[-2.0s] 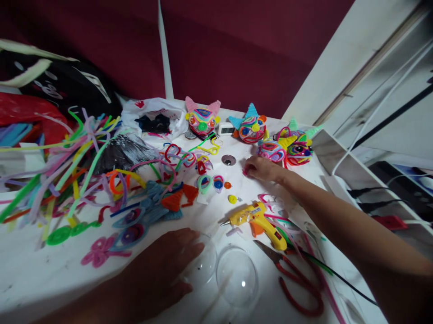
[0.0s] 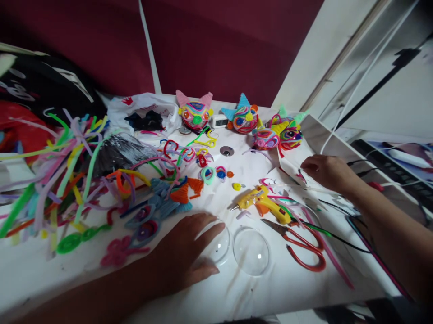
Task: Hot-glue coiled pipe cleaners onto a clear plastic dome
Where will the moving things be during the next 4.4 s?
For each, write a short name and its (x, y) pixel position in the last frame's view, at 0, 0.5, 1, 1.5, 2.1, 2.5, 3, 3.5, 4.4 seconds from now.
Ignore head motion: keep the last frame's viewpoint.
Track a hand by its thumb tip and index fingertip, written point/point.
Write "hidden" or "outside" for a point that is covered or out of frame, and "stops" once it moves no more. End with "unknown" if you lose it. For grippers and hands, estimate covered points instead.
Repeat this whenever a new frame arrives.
small orange pipe cleaner coil: (230, 175) (230, 175) (230, 175) (230, 175) (228, 176) (228, 182) (223, 226) (223, 217) (229, 180)
left hand: (212, 265)/(222, 229) (209, 269)/(220, 225) (205, 263)/(217, 225) (206, 263)/(216, 224) (206, 264)/(215, 223) (209, 268)/(214, 220) (209, 265)/(211, 220) (212, 271)/(213, 220) (210, 269)/(212, 223)
right hand: (300, 169)/(302, 169) (254, 185)/(247, 185) (237, 188)/(233, 189) (227, 176)/(231, 175) (229, 179)/(231, 176) (227, 185)/(229, 182) (223, 228)/(221, 224) (225, 218)/(221, 217) (230, 177)/(228, 177)

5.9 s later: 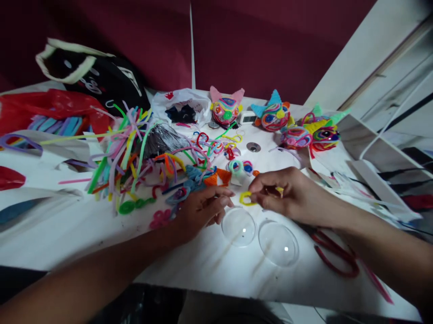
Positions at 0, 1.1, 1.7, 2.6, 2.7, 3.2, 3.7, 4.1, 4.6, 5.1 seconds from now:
yellow pipe cleaner: (246, 198) (236, 210) (237, 215) (240, 219) (242, 221) (245, 216) (244, 208) (245, 204) (247, 202) (248, 201)
left hand: (228, 199)/(233, 199) (235, 212)/(230, 219) (237, 214)/(231, 223) (233, 225)/(229, 226) (233, 224)/(229, 226) (236, 219)/(226, 220) (233, 214)/(223, 217) (232, 212)/(224, 215) stops
right hand: (256, 198)/(252, 200) (240, 222)/(235, 219) (245, 219)/(242, 222) (251, 221)/(246, 228) (254, 222)/(249, 229) (261, 219)/(255, 224) (267, 212)/(256, 211) (270, 209)/(261, 205) (269, 206)/(265, 214) (273, 200)/(266, 203)

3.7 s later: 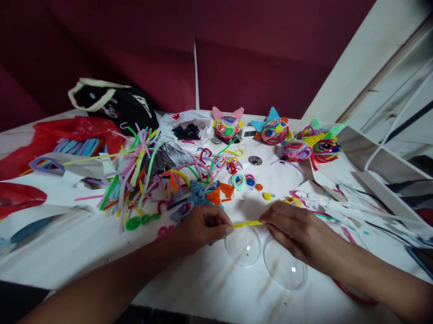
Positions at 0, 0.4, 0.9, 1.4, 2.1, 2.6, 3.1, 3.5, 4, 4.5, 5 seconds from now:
yellow pipe cleaner: (247, 224) (248, 220) (250, 218) (251, 217) (253, 214) (251, 211) (248, 206) (242, 203) stops
left hand: (236, 230)/(227, 233) (236, 228)/(228, 231) (235, 228)/(228, 230) (235, 227)/(229, 228) (237, 224)/(228, 227) (237, 221)/(231, 223) (234, 218)/(228, 214) (232, 216)/(232, 218) (243, 245)/(244, 221) (242, 259)/(245, 221) (243, 262)/(246, 221)
right hand: (270, 228)/(260, 227) (273, 226)/(264, 221) (271, 222)/(268, 231) (275, 216)/(269, 219) (273, 214)/(276, 226) (363, 252)/(355, 246) (360, 279)/(342, 260) (344, 283)/(334, 266) (326, 243)/(321, 227) (305, 226)/(302, 213) (301, 228)/(303, 214)

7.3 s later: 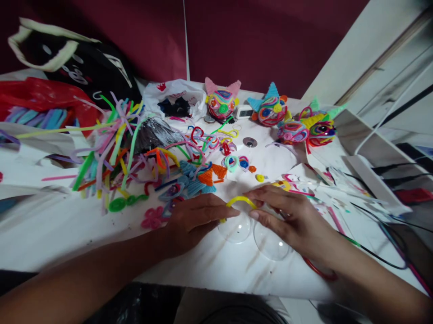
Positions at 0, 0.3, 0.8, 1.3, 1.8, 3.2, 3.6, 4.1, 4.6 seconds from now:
yellow pipe cleaner: (239, 199) (239, 205) (241, 207) (241, 208) (215, 244) (233, 223) (238, 220) (268, 208) (283, 207)
left hand: (223, 220)/(241, 215) (222, 218)/(238, 212) (222, 209)/(230, 205) (226, 222)/(236, 215) (226, 208)/(231, 214) (230, 224)/(234, 227) (235, 223)/(232, 226) (265, 212)/(262, 215) (276, 204)/(274, 206)
right hand: (256, 214)/(244, 202) (248, 211)/(246, 215) (253, 218)/(250, 218) (254, 218)/(251, 216) (246, 223)/(240, 219) (245, 226)/(240, 229) (252, 225)/(250, 233) (278, 209)/(274, 210) (292, 217)/(291, 225)

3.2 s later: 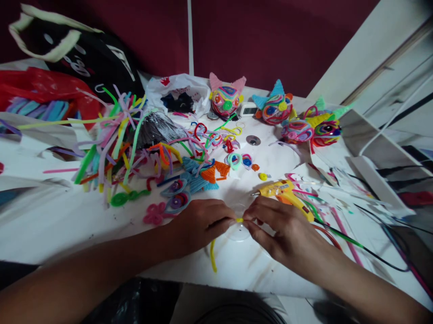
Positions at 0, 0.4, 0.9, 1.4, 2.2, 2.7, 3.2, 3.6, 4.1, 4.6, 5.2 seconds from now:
yellow pipe cleaner: (237, 221) (242, 217) (274, 206) (290, 205) (281, 206) (282, 200) (279, 200) (278, 201) (275, 201) (273, 205) (272, 204)
left hand: (233, 222)/(237, 224) (239, 221)/(236, 224) (271, 210)/(268, 213) (283, 203)/(280, 204) (271, 204)/(271, 208) (270, 201)/(271, 201) (269, 202)/(268, 205) (268, 204)/(271, 201) (273, 204)/(269, 207) (268, 202)/(269, 205) (268, 203)/(266, 209)
right hand: (249, 224)/(243, 226) (257, 223)/(255, 231) (285, 207)/(280, 208) (299, 216)/(298, 224) (288, 216)/(288, 222) (291, 211)/(291, 220) (283, 207)/(282, 204) (286, 210)/(284, 211) (285, 202)/(279, 203) (276, 211)/(274, 215) (279, 205)/(275, 204)

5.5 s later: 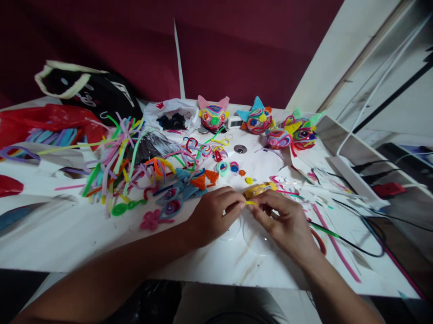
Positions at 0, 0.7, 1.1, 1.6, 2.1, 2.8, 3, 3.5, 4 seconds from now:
left hand: (243, 203)/(245, 208) (246, 205)/(245, 209) (243, 204)/(244, 209) (240, 201)/(243, 204) (244, 202)/(243, 206) (239, 199)/(241, 201) (238, 198)/(240, 200) (239, 197)/(239, 203) (239, 198)/(242, 199)

